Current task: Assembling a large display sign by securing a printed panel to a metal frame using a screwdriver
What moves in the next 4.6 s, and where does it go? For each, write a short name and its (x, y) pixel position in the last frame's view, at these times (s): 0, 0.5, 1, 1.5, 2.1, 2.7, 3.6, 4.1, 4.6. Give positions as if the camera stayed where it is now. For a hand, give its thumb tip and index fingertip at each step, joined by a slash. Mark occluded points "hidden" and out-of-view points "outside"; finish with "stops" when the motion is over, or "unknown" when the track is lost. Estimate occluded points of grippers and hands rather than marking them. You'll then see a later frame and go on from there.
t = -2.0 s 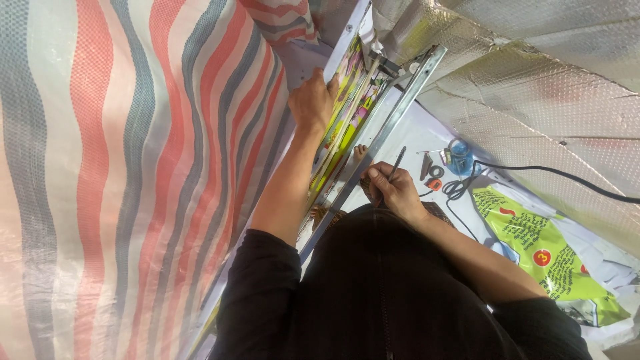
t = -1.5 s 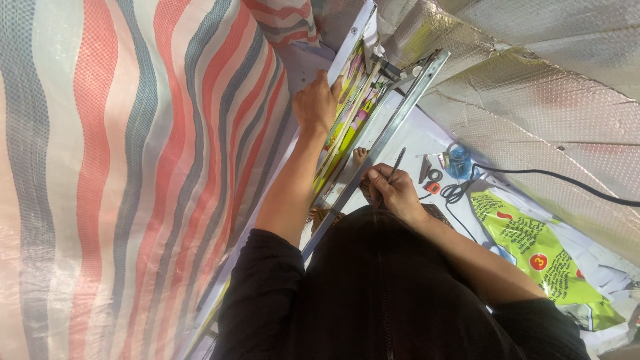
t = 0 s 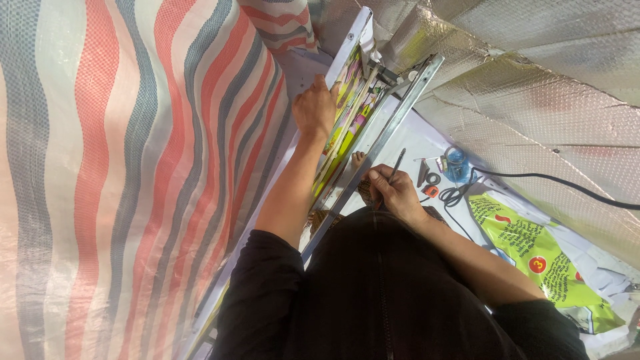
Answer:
screwdriver with blue and orange handle: (391, 178) (392, 179) (395, 175) (377, 182) (376, 184) (380, 185) (380, 182) (381, 174) (292, 191)
left hand: (337, 89)/(323, 84) (339, 87)/(323, 80) (331, 108)/(308, 77) (307, 164)/(298, 152) (318, 149)/(304, 141) (322, 131)/(311, 125) (329, 120)/(316, 106) (322, 155)/(300, 137) (328, 221)/(309, 210)
right hand: (373, 171)/(364, 179) (374, 172)/(365, 181) (372, 172)/(364, 180) (357, 179)/(350, 188) (357, 183)/(350, 192) (361, 183)/(355, 191) (362, 181)/(356, 189) (359, 175)/(355, 184) (272, 199)/(272, 208)

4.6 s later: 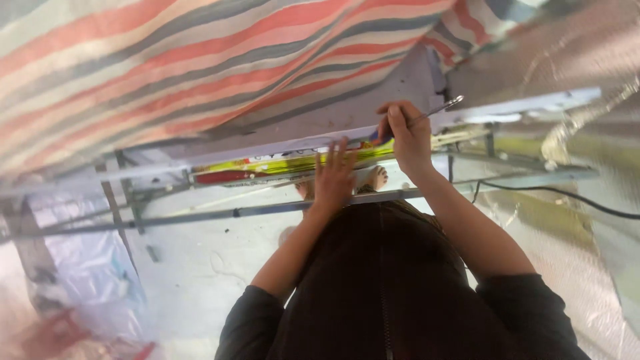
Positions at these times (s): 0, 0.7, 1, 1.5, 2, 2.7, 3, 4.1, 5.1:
screwdriver with blue and orange handle: (415, 120) (313, 136) (247, 153) (222, 162) (212, 160) (214, 157) (222, 154) (216, 152) (195, 160)
left hand: (353, 175)/(355, 151) (260, 191)/(246, 167) (256, 194)/(252, 168) (252, 193)/(247, 168) (244, 196)/(240, 169) (253, 191)/(249, 166) (253, 190)/(248, 167) (250, 189)/(245, 188) (219, 196)/(219, 181)
right hand: (393, 108)/(377, 115) (295, 125)/(289, 130) (225, 147)/(223, 150) (201, 155)/(202, 159) (192, 155)/(191, 158) (191, 150)/(194, 152) (201, 149)/(205, 151) (202, 150)/(198, 153) (180, 159)/(174, 158)

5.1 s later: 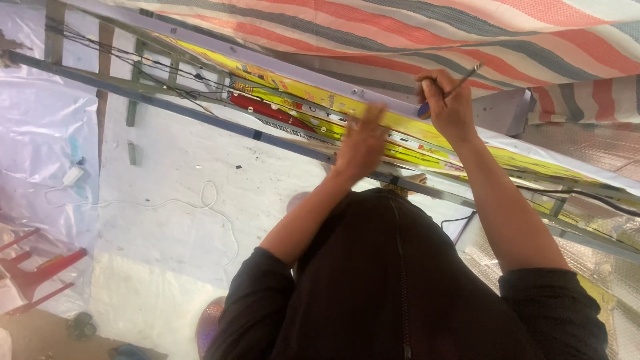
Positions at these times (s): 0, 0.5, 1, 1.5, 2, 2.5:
screwdriver with blue and orange handle: (446, 94) (406, 70) (404, 72) (503, 123) (572, 231) (516, 274)
left hand: (374, 139)/(382, 124) (334, 121)/(361, 91) (343, 127)/(352, 103) (329, 168)/(328, 155) (316, 222)/(310, 220) (306, 252)/(305, 251)
right hand: (423, 83)/(417, 79) (378, 57)/(369, 60) (382, 60)/(374, 63) (480, 109)/(467, 107) (552, 212)/(551, 201) (510, 250)/(506, 241)

